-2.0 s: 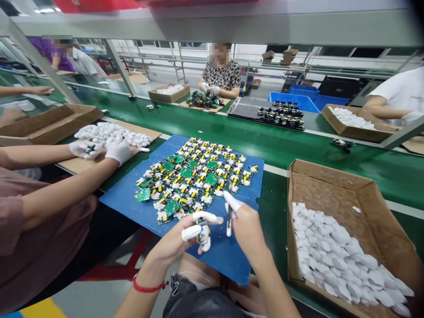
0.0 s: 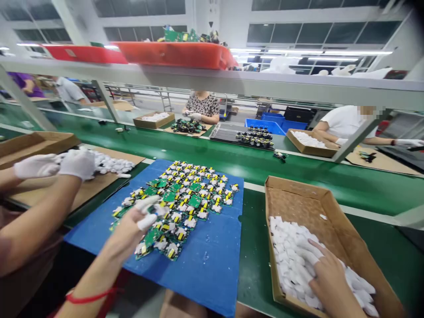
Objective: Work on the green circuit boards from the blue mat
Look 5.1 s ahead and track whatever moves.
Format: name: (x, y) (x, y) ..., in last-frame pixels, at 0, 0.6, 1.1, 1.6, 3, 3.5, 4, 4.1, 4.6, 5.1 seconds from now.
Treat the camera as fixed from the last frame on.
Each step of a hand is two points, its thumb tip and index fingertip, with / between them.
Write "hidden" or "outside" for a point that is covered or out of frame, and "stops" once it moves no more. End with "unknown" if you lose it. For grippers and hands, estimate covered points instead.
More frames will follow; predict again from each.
green circuit board with white putty: (159, 210) (195, 234) (200, 240) (218, 253) (214, 268) (219, 269) (224, 262) (224, 262) (218, 265) (214, 260)
left hand: (160, 213)/(157, 199) (189, 233)/(202, 230) (193, 241)/(205, 236) (208, 251)/(224, 249) (213, 274)/(213, 244) (215, 273)/(218, 248) (215, 259)/(233, 259) (216, 262)/(232, 259) (212, 273)/(215, 244) (209, 267)/(212, 244)
right hand: (318, 276)/(311, 277) (314, 276)/(304, 262) unknown

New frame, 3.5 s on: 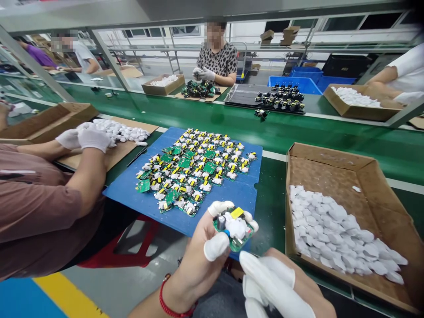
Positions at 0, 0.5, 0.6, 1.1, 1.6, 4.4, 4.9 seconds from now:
green circuit board with white putty: (234, 228) (240, 222) (240, 222) (233, 224) (229, 219) outside hidden
left hand: (230, 232)/(233, 208) (230, 219)/(250, 219) (231, 221)/(248, 220) (226, 231)/(230, 205) (223, 225)/(226, 204) outside unknown

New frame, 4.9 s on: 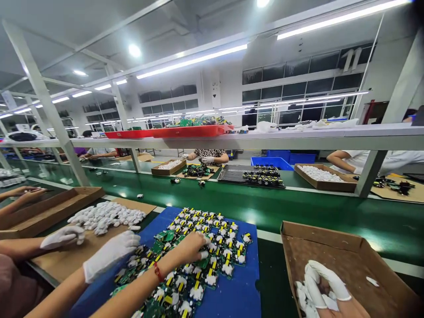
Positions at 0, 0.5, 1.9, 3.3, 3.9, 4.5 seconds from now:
green circuit board with white putty: hidden hidden (207, 301) (216, 310) outside outside
white putty piece: hidden hidden hidden (316, 296) outside outside

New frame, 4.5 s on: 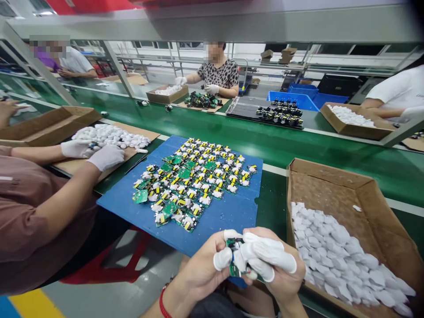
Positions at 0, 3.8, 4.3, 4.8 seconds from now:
green circuit board with white putty: (237, 256) hidden hidden (267, 275)

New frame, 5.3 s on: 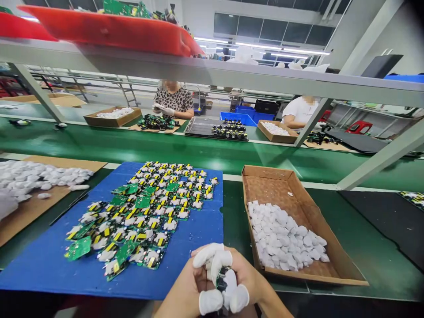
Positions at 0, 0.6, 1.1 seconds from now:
green circuit board with white putty: (222, 284) (209, 295) (208, 297)
white putty piece: (230, 283) (215, 291) (215, 299)
left hand: (223, 300)/(225, 250) (215, 293)/(223, 267) (218, 316)/(218, 297)
right hand: outside/(222, 299) outside/(198, 297) outside/(194, 303)

